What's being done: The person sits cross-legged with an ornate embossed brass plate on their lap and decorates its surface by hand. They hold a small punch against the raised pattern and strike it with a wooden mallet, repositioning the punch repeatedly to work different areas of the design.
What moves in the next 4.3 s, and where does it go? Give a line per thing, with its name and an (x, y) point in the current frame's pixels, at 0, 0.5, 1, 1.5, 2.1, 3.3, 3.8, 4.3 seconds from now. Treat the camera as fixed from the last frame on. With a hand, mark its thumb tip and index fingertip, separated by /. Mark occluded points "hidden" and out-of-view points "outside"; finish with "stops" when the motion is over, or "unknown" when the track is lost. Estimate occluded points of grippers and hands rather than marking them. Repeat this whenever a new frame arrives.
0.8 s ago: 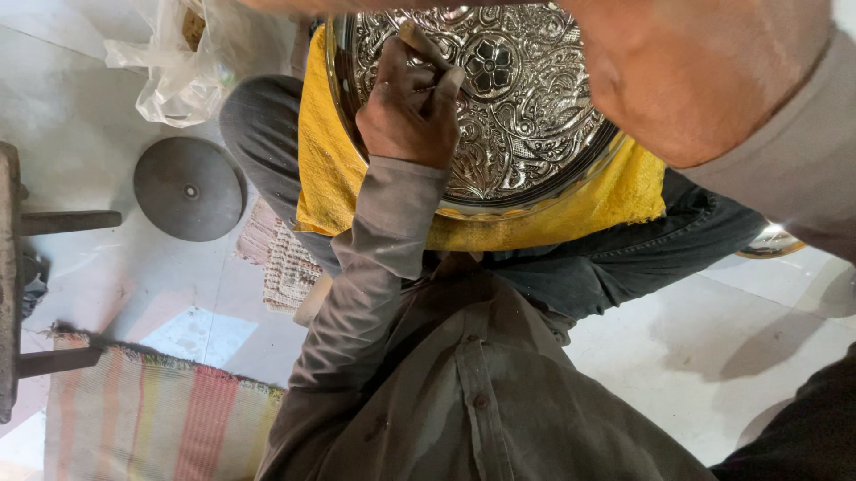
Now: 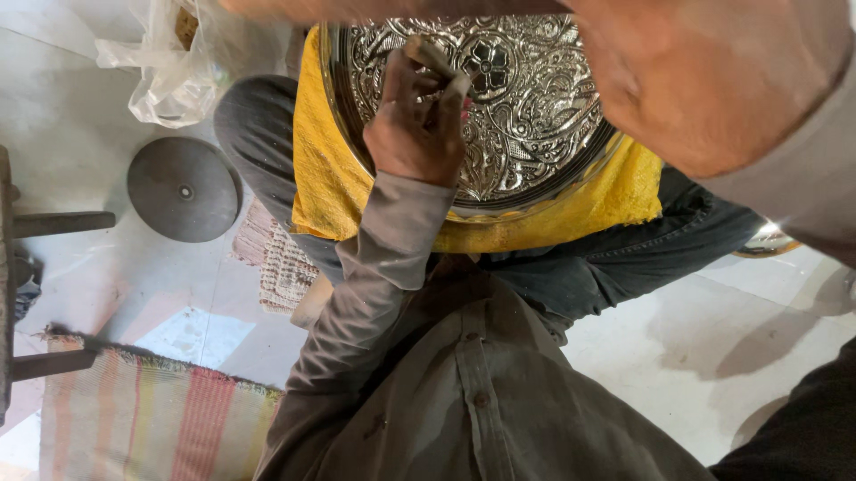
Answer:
small metal punch: (436, 61) (531, 36) (561, 77) (552, 97) (552, 102) (543, 105) (544, 113) (542, 113)
flat wooden mallet: (558, 31) (694, 49) (642, 112) (610, 117) (686, 146) (648, 149) (595, 138) (602, 146)
left hand: (458, 72)/(441, 52) (515, 82)/(529, 49) (523, 97)/(571, 50) (510, 97)/(560, 83) (511, 100)/(565, 83) (508, 104)/(559, 85) (490, 88)/(561, 84) (488, 96)/(556, 79)

